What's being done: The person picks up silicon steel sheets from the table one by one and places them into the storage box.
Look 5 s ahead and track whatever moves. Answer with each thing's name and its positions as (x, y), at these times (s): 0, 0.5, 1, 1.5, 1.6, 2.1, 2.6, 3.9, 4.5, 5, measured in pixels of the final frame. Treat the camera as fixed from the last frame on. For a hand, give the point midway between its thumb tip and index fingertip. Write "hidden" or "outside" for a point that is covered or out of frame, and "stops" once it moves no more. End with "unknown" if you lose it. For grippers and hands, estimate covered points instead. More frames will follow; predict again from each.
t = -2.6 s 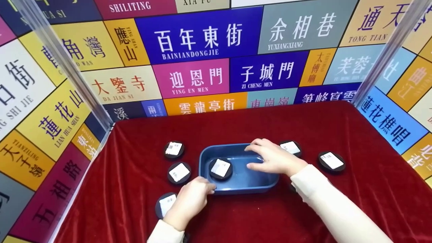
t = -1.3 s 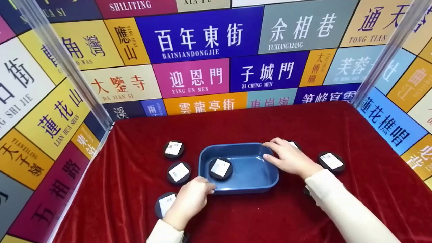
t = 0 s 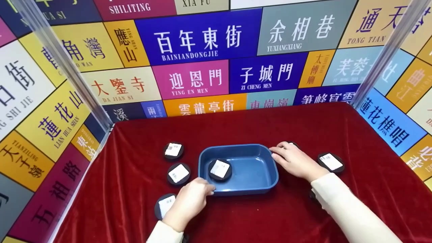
right hand: (274, 149) (278, 150) (281, 150) (283, 149) (283, 148) (283, 147) stops

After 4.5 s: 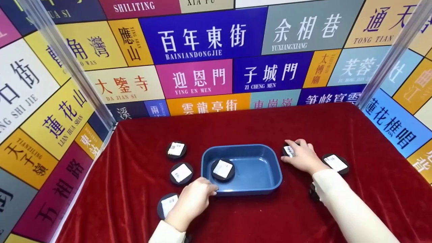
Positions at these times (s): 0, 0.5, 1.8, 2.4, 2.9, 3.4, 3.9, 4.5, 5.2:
round black silicon steel disc with white label: (291, 151) (293, 151) (294, 150) (291, 150) (290, 151) (286, 150) (280, 150) (274, 153) (266, 154)
right hand: (288, 146) (289, 146) (290, 146) (287, 146) (285, 146) (282, 145) (276, 145) (270, 149) (262, 151)

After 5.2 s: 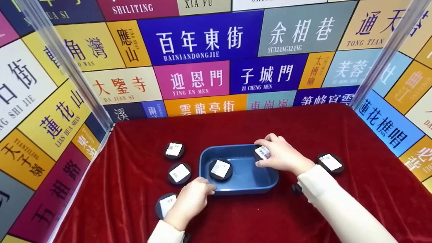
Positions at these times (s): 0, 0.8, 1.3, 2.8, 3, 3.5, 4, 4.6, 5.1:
round black silicon steel disc with white label: (263, 153) (255, 155) (251, 156) (243, 157) (240, 158) (236, 158) (232, 160) (225, 161) (222, 161)
right hand: (259, 151) (251, 153) (247, 155) (240, 157) (237, 157) (233, 157) (229, 159) (223, 160) (220, 160)

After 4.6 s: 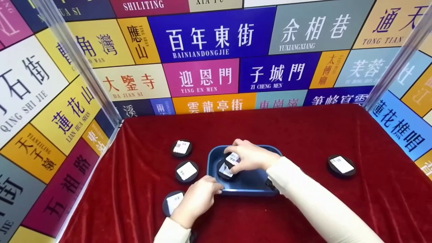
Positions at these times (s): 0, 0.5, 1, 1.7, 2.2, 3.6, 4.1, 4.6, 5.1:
round black silicon steel disc with white label: (234, 161) (230, 161) (229, 163) (227, 166) (226, 168) (229, 166) stops
right hand: (231, 159) (228, 160) (227, 163) (225, 167) (224, 166) (232, 155) (237, 156) (244, 157) (250, 162)

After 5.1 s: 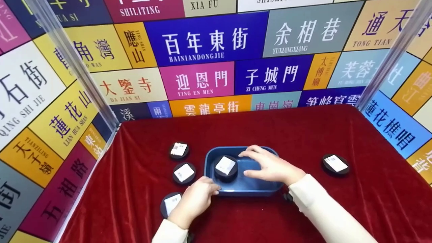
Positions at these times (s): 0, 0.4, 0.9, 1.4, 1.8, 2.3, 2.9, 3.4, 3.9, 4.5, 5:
right hand: (246, 162) (250, 166) (260, 168) (264, 168) (267, 167) (270, 166) (276, 165) (281, 164) (286, 164) (291, 164) (295, 165)

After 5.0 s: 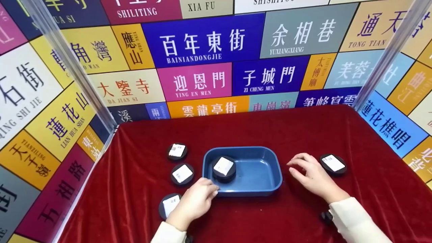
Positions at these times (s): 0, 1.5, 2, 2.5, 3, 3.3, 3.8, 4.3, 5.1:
right hand: (293, 165) (311, 161) (318, 161) (323, 160) stops

